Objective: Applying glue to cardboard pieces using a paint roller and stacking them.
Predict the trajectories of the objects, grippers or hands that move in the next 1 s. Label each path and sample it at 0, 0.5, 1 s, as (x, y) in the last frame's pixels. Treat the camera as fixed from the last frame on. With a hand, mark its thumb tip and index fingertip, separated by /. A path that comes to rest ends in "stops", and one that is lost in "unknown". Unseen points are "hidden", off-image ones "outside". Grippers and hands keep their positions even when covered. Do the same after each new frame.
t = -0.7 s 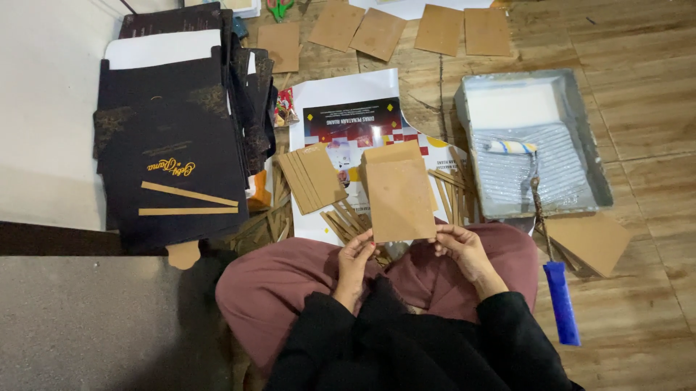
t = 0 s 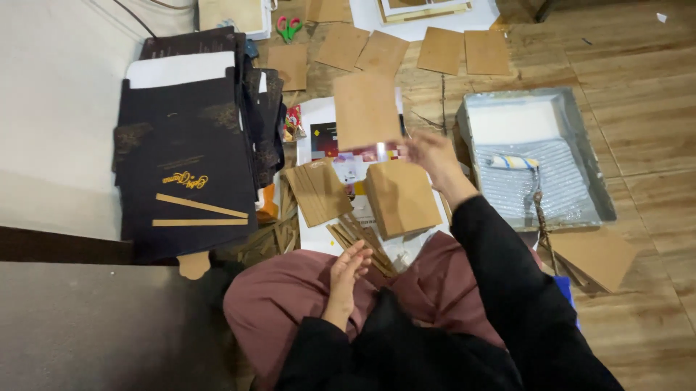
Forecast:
brown cardboard piece: (367, 110) (340, 106) (340, 106)
left hand: (361, 257)/(361, 242) (373, 254)/(375, 243) (374, 253)/(376, 244)
right hand: (408, 142)/(407, 139) (545, 240)/(554, 225) (588, 349)/(627, 352)

